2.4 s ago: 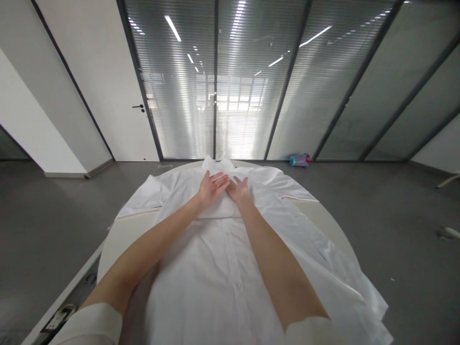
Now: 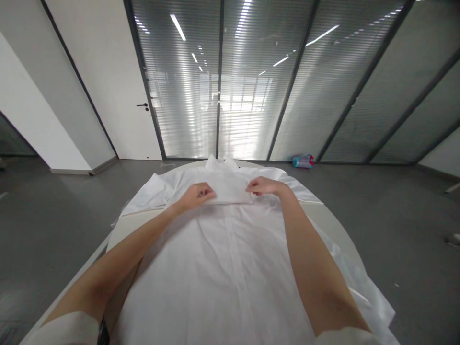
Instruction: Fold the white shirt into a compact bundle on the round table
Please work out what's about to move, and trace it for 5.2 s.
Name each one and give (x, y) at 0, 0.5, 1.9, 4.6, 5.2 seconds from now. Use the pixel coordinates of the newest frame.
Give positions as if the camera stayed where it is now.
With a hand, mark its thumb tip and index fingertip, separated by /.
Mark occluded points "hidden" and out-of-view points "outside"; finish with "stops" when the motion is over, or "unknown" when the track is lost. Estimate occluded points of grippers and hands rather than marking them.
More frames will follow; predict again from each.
folded white shirt: (230, 190) (224, 190) (220, 190) (222, 187) (214, 181)
left hand: (208, 177)/(209, 188) (190, 177)/(202, 174) (186, 177)/(197, 174) (203, 187)/(197, 182) (197, 179)/(192, 175)
right hand: (245, 193)/(248, 190) (257, 176)/(245, 174) (248, 175)/(237, 175) (240, 183)/(244, 182) unknown

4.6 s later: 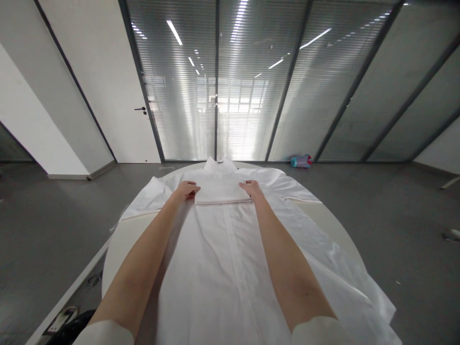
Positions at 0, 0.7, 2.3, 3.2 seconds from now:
folded white shirt: (221, 189) (213, 182) (330, 222) (330, 220)
left hand: (203, 189)/(197, 184) (197, 181)/(191, 177) (322, 279)/(324, 255) (170, 178)/(171, 181)

